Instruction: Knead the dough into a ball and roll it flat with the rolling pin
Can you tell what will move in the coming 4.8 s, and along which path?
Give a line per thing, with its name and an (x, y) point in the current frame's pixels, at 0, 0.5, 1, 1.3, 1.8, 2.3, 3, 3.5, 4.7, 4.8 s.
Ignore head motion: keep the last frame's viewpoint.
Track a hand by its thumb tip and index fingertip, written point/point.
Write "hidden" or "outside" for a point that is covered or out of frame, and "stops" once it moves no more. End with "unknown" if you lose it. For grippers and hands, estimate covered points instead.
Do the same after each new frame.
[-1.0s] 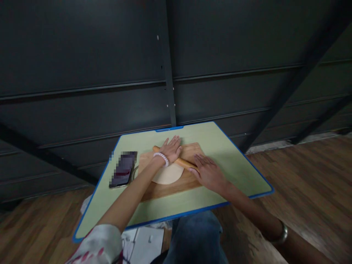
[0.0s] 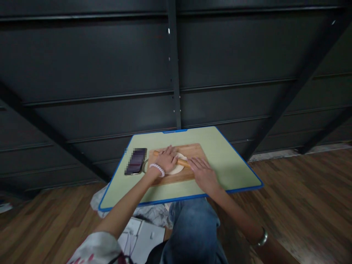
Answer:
wooden rolling pin: (178, 161) (177, 161) (174, 157) (172, 154) (176, 158) (176, 164) (176, 163) (171, 155) (171, 159) (172, 159)
left hand: (177, 158)/(177, 150) (169, 162)/(164, 154) (167, 152)/(163, 148) (164, 148)/(160, 144) (167, 155)/(164, 149) (169, 168)/(167, 158) (168, 178)/(161, 164) (158, 159)/(155, 153) (161, 178)/(160, 167) (160, 172)/(158, 163)
right hand: (195, 169)/(188, 160) (188, 157)/(185, 152) (182, 146)/(180, 143) (177, 141)/(177, 139) (188, 151)/(186, 146) (199, 167)/(193, 159) (168, 161)/(166, 155) (154, 149)/(155, 150) (162, 158)/(159, 153) (162, 158)/(159, 153)

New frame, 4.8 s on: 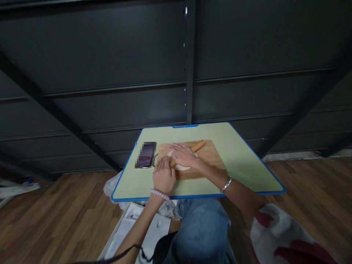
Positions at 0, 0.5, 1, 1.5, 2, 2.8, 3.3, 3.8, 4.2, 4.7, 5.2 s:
wooden rolling pin: (183, 155) (187, 153) (187, 152) (185, 153) (187, 163) (186, 156) (187, 148) (188, 149) (185, 155) (182, 155) (177, 151)
left hand: (170, 167)/(169, 158) (168, 146)/(166, 141) (171, 141)/(169, 135) (172, 155)/(168, 147) (181, 173)/(174, 159) (181, 154)/(175, 148) (179, 137)/(173, 135) (176, 139)/(172, 136) (176, 153)/(171, 146) (177, 161)/(171, 154) (167, 148)/(162, 145)
right hand: (173, 154)/(170, 148) (172, 149)/(169, 144) (175, 143)/(175, 143) (179, 146)/(179, 145) (187, 162)/(186, 154) (188, 150)/(186, 145) (184, 138)/(183, 138) (187, 137)/(189, 139) (189, 148)/(188, 143) (185, 150)/(180, 145) (174, 141)/(173, 140)

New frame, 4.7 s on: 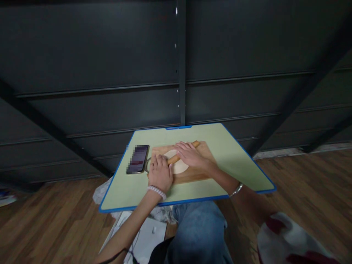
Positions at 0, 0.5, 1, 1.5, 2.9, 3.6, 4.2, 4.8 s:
wooden rolling pin: (176, 158) (171, 154) (167, 149) (173, 155) (185, 152) (178, 160) (173, 159) (172, 157)
left hand: (171, 165)/(165, 157) (161, 151)/(155, 148) (157, 143)/(151, 142) (164, 155)/(159, 147) (185, 141)/(184, 135) (175, 154)/(176, 146) (167, 156)/(164, 150) (169, 153)/(170, 145)
right hand: (178, 153)/(174, 148) (167, 143)/(166, 143) (163, 138)/(165, 140) (174, 152)/(175, 146) (197, 155)/(194, 152) (191, 175)/(192, 164) (186, 155)/(186, 148) (182, 151)/(179, 145)

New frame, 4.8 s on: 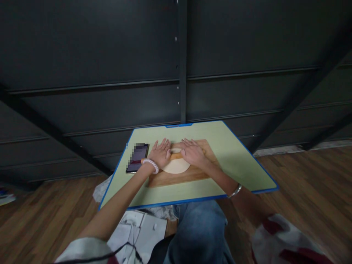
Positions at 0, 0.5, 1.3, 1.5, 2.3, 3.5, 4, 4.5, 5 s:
wooden rolling pin: (173, 156) (175, 162) (177, 171) (176, 170) (208, 159) (212, 162) (214, 161) (200, 156) (190, 162)
flat pale dough: (175, 162) (175, 162) (175, 162) (175, 162) (178, 159) (177, 155) (181, 155) (182, 164) (182, 166)
left hand: (170, 151)/(171, 143) (173, 164)/(173, 153) (171, 175)/(176, 168) (171, 175)/(177, 169) (174, 166)/(175, 162) (167, 153)/(171, 151) (187, 162)/(189, 159) (202, 185)/(200, 171) (180, 165)/(175, 153)
right hand: (183, 150)/(180, 144) (186, 162)/(181, 154) (189, 174)/(182, 168) (188, 174)/(182, 166) (223, 179)/(217, 173) (226, 182)/(218, 179) (227, 182)/(219, 179) (217, 169)/(211, 161) (198, 165)/(193, 158)

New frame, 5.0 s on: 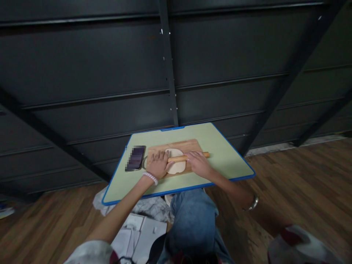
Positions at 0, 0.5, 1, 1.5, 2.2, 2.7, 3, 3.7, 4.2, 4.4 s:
wooden rolling pin: (181, 158) (178, 155) (175, 151) (176, 152) (179, 160) (178, 159) (176, 156) (173, 148) (174, 151) (175, 153)
left hand: (172, 162)/(168, 152) (172, 155)/(167, 149) (168, 147)/(164, 147) (168, 149)/(164, 144) (169, 160)/(164, 151) (165, 167)/(163, 157) (160, 161)/(160, 154) (160, 145)/(159, 145) (163, 149)/(161, 145) (164, 154)/(163, 147)
right hand: (188, 160)/(183, 155) (181, 146)/(179, 141) (171, 138)/(172, 137) (178, 140)/(178, 140) (188, 164)/(186, 156) (170, 159)/(170, 152) (166, 154)/(167, 147) (158, 136)/(160, 137) (162, 141)/(165, 141) (165, 146)/(167, 146)

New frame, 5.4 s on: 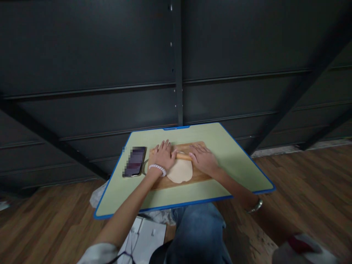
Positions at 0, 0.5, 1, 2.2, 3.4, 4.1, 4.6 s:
wooden rolling pin: (183, 156) (184, 151) (184, 148) (179, 155) (178, 155) (179, 164) (186, 160)
left hand: (176, 151)/(171, 144) (176, 143)/(173, 139) (176, 141)/(175, 137) (173, 160)/(165, 149) (168, 152)/(167, 146) (177, 157)/(175, 147) (187, 151)/(188, 145)
right hand: (190, 154)/(190, 147) (191, 145)/(190, 144) (190, 143)/(190, 142) (185, 153)/(181, 148) (185, 155)/(187, 149) (188, 187)/(189, 172) (196, 177)/(195, 167)

